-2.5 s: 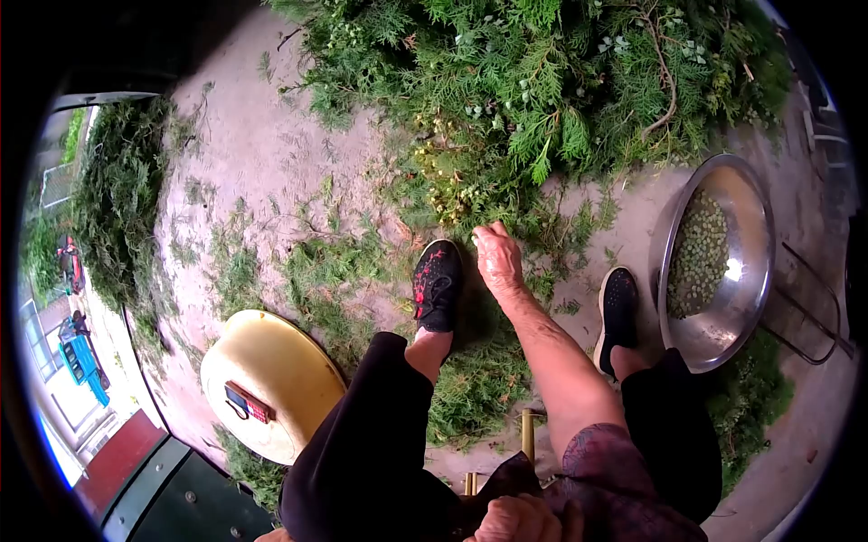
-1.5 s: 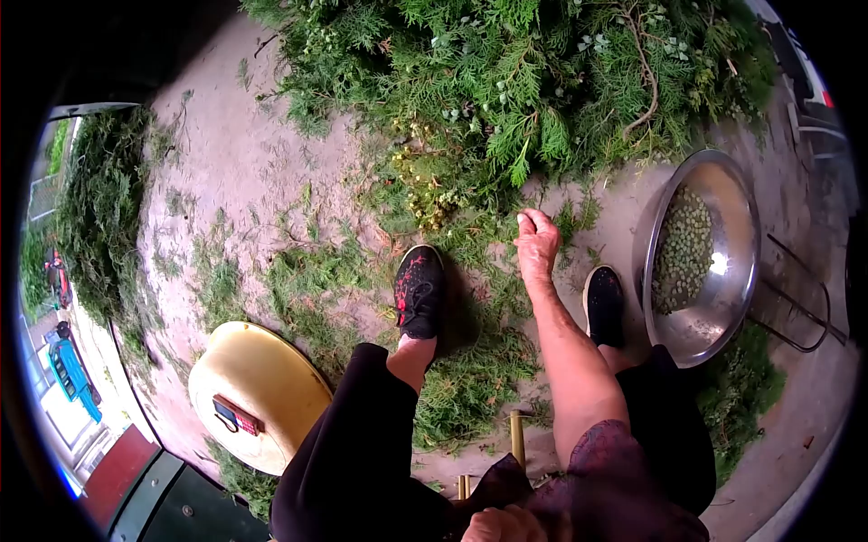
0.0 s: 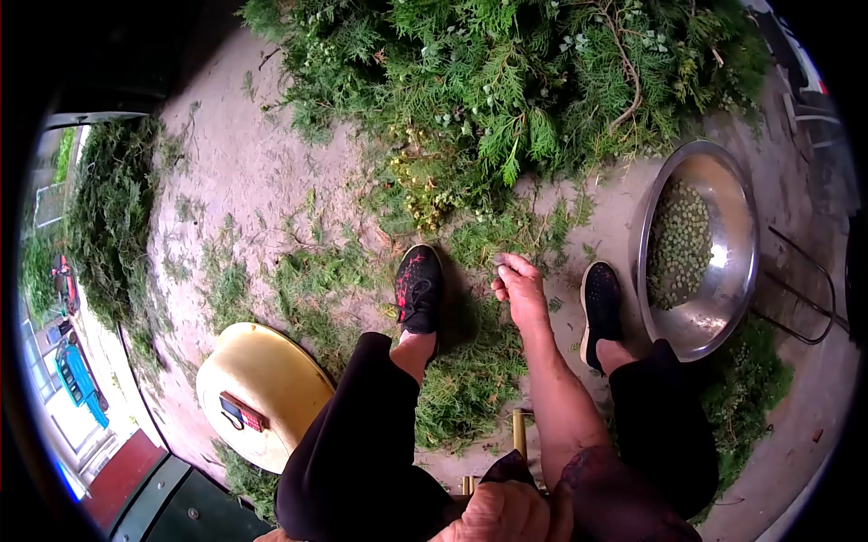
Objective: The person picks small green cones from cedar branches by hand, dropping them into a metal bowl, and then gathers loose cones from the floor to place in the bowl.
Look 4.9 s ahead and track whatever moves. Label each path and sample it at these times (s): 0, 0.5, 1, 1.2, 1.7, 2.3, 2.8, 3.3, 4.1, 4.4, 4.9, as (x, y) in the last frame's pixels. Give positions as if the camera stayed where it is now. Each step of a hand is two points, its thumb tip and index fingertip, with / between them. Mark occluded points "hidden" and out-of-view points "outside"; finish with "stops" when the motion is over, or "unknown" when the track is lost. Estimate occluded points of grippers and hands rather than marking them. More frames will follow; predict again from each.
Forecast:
handful of small green cones: (500, 270) (479, 222) (468, 263) (484, 275) (479, 216) (525, 227) (543, 239) (595, 309) (661, 303) hidden hidden
right hand: (500, 267)/(496, 258) (479, 226)/(480, 213) (465, 263)/(467, 260) (483, 267)/(483, 263) (478, 217)/(481, 211) (524, 227)/(526, 217) (548, 233)/(545, 229) (612, 306)/(595, 296) (674, 288)/(669, 283) (699, 274)/(694, 267) (531, 223)/(533, 214)

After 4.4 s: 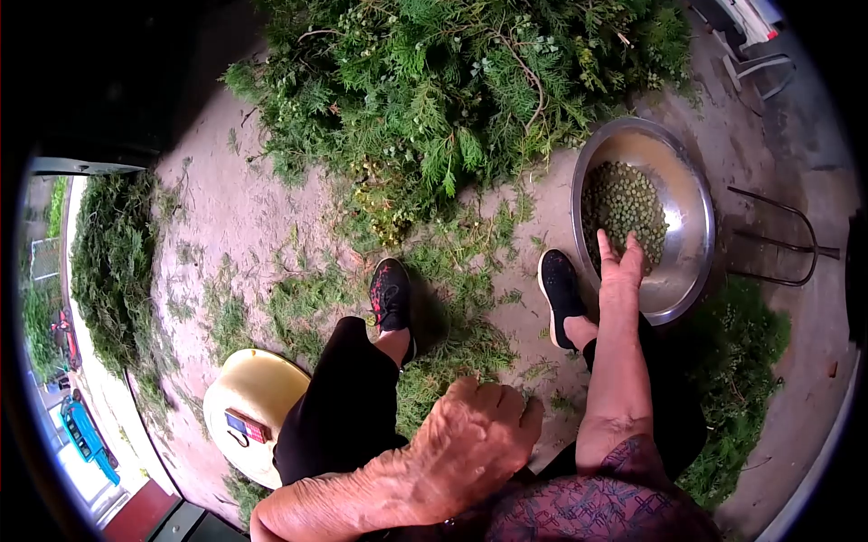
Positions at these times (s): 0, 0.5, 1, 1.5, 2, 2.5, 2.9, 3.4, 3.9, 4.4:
small cedar sprig with green cones: hidden hidden hidden hidden (443, 209) (465, 262) (506, 314) (537, 305) (552, 275) (568, 296)
left hand: (514, 435)/(534, 401) (482, 421)/(495, 368) (473, 424)/(491, 370) (475, 441)/(489, 386) (467, 434)/(478, 380) (462, 414)/(477, 382) (475, 334)/(500, 255) (537, 307)/(546, 295) (564, 284)/(554, 272) (582, 289)/(572, 279)
right hand: (631, 230)/(628, 226) (480, 227)/(481, 218) (489, 218)/(487, 216) (485, 218)/(483, 206) (436, 217)/(438, 204) (455, 246)/(457, 232) (483, 326)/(465, 287) (656, 270)/(632, 230) (573, 293)/(588, 237) (590, 267)/(585, 253)

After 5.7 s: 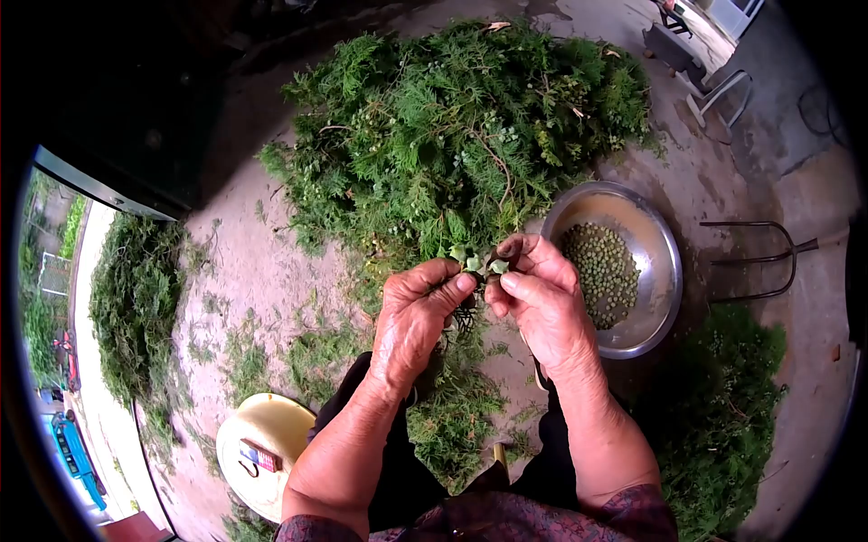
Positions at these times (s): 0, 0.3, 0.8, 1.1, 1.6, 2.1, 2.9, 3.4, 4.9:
small cedar sprig with green cones: (471, 285) (468, 289) (481, 289) (487, 305) (550, 375) hidden hidden hidden hidden
handful of small green cones: (499, 267) (535, 247) (534, 267) (533, 278) (662, 281) hidden hidden hidden hidden
handful of small green cones: hidden hidden hidden hidden hidden hidden (439, 328) (445, 294) (443, 313)
left hand: (472, 279)/(472, 286) (474, 282)/(472, 290) (487, 302)/(487, 297) (489, 300)/(488, 306) (528, 428)/(555, 392) (494, 435)/(495, 413) (440, 416)/(452, 382) (432, 395)/(446, 366) (424, 328)/(410, 326)
right hand: (509, 273)/(502, 251) (546, 251)/(533, 229) (482, 274)/(494, 261) (542, 252)/(531, 249) (663, 262)/(662, 255) (586, 261)/(585, 258) (433, 331)/(435, 326) (442, 297)/(443, 290) (451, 316)/(452, 301)

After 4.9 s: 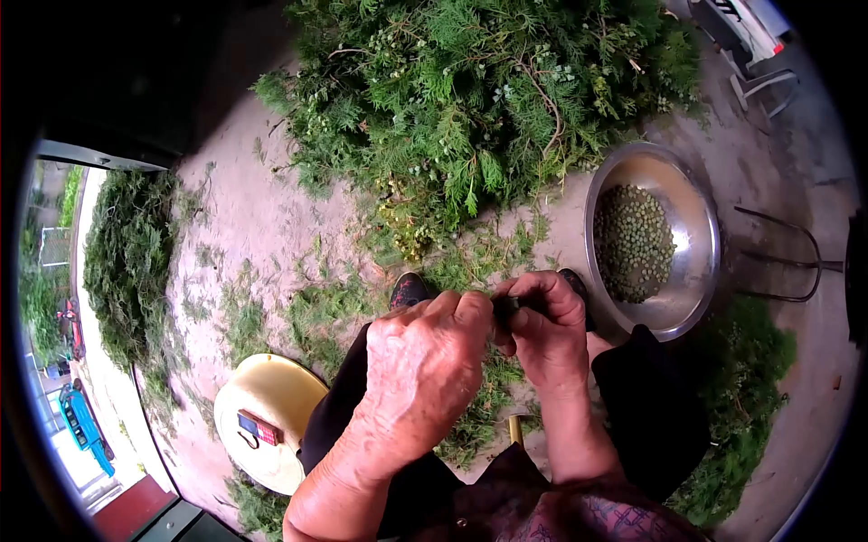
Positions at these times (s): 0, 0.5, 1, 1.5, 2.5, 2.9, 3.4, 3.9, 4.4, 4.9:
small cedar sprig with green cones: hidden hidden hidden (533, 200) (427, 254) (575, 306) (582, 330) (614, 403) hidden hidden
handful of small green cones: (506, 306) (635, 272) hidden hidden hidden hidden hidden hidden hidden hidden
left hand: (478, 326)/(461, 326) (508, 447)/(514, 439) (514, 413)/(527, 375) (516, 394)/(526, 350) (441, 246)/(451, 221) (566, 310)/(556, 303) (603, 338)/(590, 332) (616, 440)/(627, 349) (592, 426)/(608, 365) (575, 387)/(598, 329)
right hand: (517, 312)/(519, 288) (644, 262)/(648, 252) (564, 216)/(566, 209) (526, 203)/(527, 206) (520, 374)/(523, 343) (549, 337)/(618, 247) (620, 291)/(614, 300) (719, 240)/(717, 235) (639, 209)/(635, 206) (552, 139)/(575, 139)

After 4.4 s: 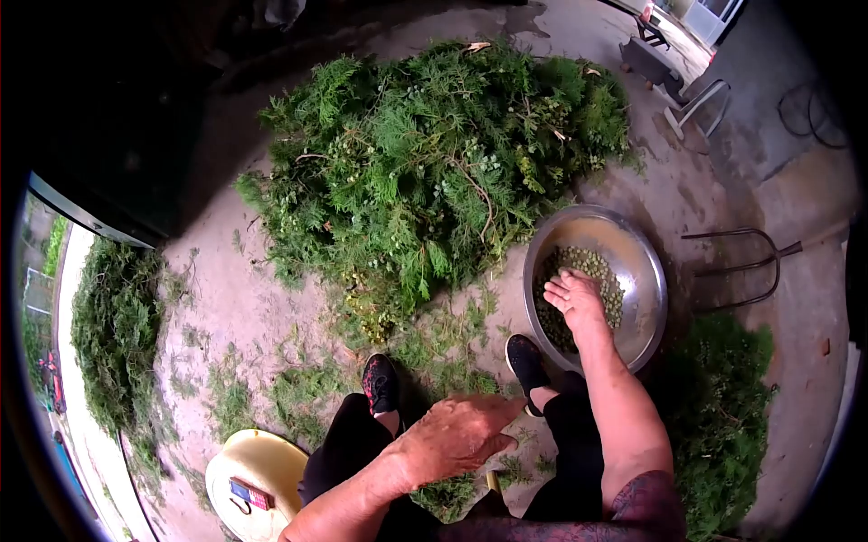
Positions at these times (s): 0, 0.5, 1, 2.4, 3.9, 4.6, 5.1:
cedar branch with long brown stem: (464, 172) (464, 172) (427, 175) (379, 283) (427, 365) (412, 415) (153, 422)
left hand: (516, 447)/(524, 399) (489, 415)/(502, 372) (395, 310)/(394, 283) (350, 317)/(362, 312) (420, 362)/(427, 357) (416, 449)/(421, 423) (135, 448)/(138, 430)
right hand: (562, 271)/(560, 268) (486, 223)/(509, 218) (452, 276)/(450, 278) (567, 288)/(534, 274) (627, 273)/(618, 270) (461, 370)/(482, 321) (584, 352)/(578, 342)

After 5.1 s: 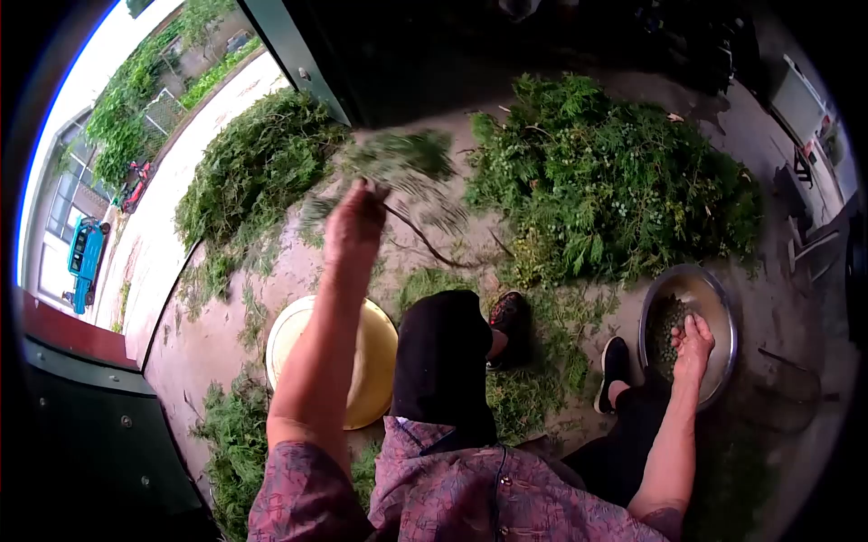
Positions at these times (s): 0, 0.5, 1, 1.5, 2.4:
loose cedar leaf scraps: hidden (572, 314) (572, 314) (551, 303) (515, 305)
left hand: (357, 189)/(367, 184) (391, 203)/(399, 198) (469, 201)/(477, 198) (495, 200)/(498, 202) (496, 210)/(496, 215)
right hand: (690, 315)/(687, 311) (651, 324)/(647, 322) (602, 339)/(602, 340) (559, 290)/(575, 281) (515, 305)/(529, 296)

